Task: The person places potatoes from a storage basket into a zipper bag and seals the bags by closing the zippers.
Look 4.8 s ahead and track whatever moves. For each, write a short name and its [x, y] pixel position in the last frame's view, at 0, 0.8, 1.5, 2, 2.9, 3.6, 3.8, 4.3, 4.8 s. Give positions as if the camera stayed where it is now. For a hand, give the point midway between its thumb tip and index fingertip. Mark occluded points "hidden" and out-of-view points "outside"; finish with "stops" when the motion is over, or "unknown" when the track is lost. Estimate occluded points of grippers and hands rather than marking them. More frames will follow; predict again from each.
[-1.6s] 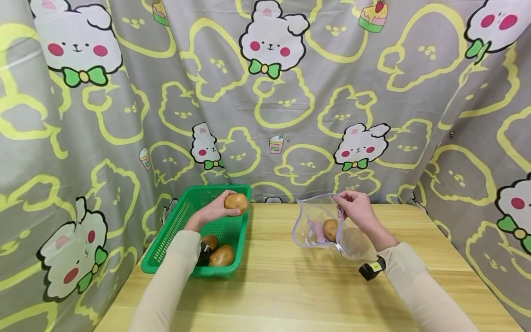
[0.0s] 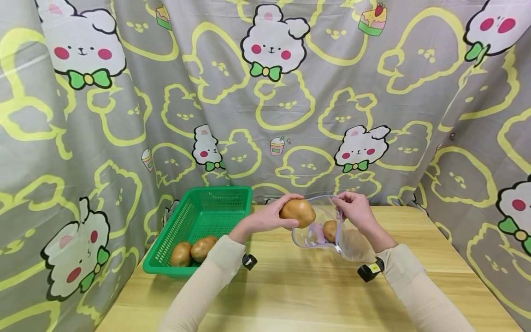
brown potato: [298, 213] [313, 219] [328, 224] stops
left hand: [303, 212] [314, 218] [316, 224] [313, 225] [263, 230] [227, 239] [220, 239] [211, 241] [206, 242]

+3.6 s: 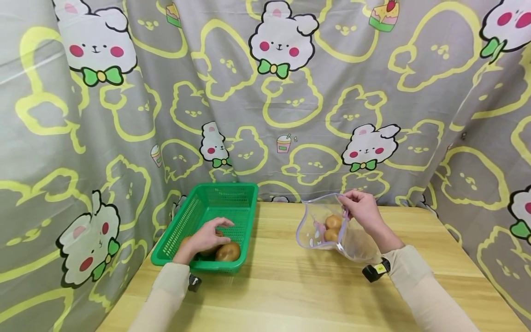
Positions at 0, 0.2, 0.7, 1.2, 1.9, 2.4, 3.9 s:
brown potato: [212, 244] [212, 244] [212, 244] [211, 242] [213, 242] [213, 238] [273, 226]
left hand: [232, 235] [226, 235] [217, 236] [212, 237] [215, 239] [217, 233] [278, 218]

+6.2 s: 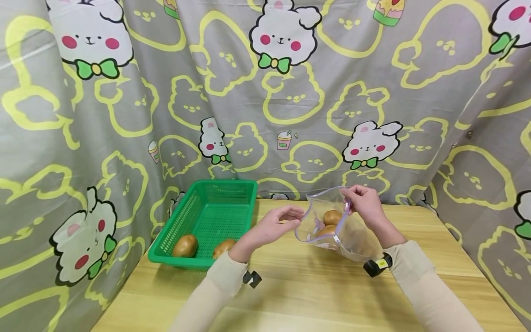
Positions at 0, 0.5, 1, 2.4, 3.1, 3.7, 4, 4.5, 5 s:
brown potato: [224, 249] [224, 249] [224, 249] [224, 249] [227, 250] [227, 249] [226, 248] [225, 245] [221, 231]
left hand: [303, 219] [265, 225] [237, 229] [229, 243] [230, 246] [228, 243] [228, 245] [226, 245] [225, 229]

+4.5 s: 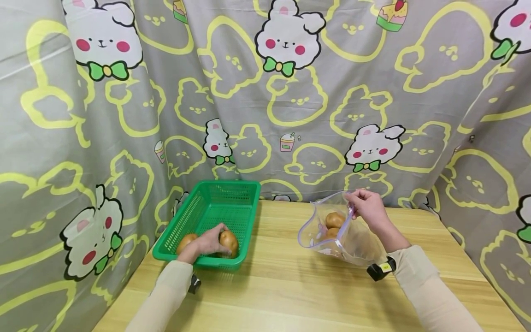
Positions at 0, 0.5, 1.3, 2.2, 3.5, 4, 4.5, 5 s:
brown potato: [228, 243] [225, 230] [253, 207] [307, 211] [326, 233] stops
left hand: [229, 245] [228, 228] [256, 200] [307, 205] [323, 214] [274, 213] [224, 226] [206, 234]

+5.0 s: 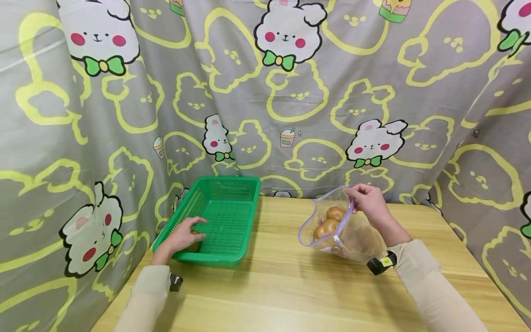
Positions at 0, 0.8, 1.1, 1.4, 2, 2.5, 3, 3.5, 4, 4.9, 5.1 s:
brown potato: [191, 244] [194, 243] [195, 242] [198, 243] [200, 241] [202, 242] [202, 234] [214, 216] [244, 211] [307, 207] [312, 210]
left hand: [205, 231] [199, 236] [201, 235] [204, 236] [206, 240] [207, 241] [208, 229] [216, 210] [249, 203] [308, 200] [314, 203]

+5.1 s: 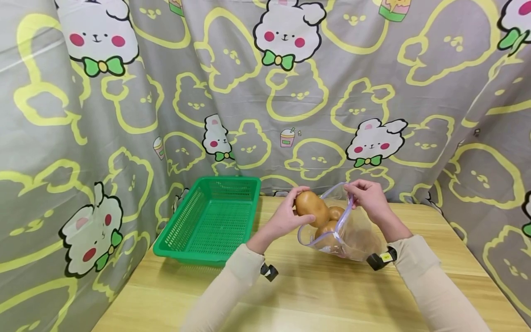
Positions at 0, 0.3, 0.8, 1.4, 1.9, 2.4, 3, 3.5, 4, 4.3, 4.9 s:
clear printed zipper bag: [343, 227] [342, 226] [341, 227] [341, 226] [341, 226] [332, 222] [323, 214] [314, 211] [309, 209] [312, 221] [313, 224]
brown potato: [312, 209] [319, 210] [334, 220] [334, 220] [334, 220] [338, 222] [327, 216] [321, 213] [324, 212] [334, 218] [335, 217]
left hand: [313, 202] [319, 204] [316, 205] [317, 204] [316, 204] [301, 189] [287, 176] [279, 174] [271, 177] [268, 180] [269, 189]
right hand: [346, 189] [346, 189] [344, 190] [345, 190] [346, 190] [347, 197] [348, 209] [347, 220] [357, 204] [364, 193] [366, 188]

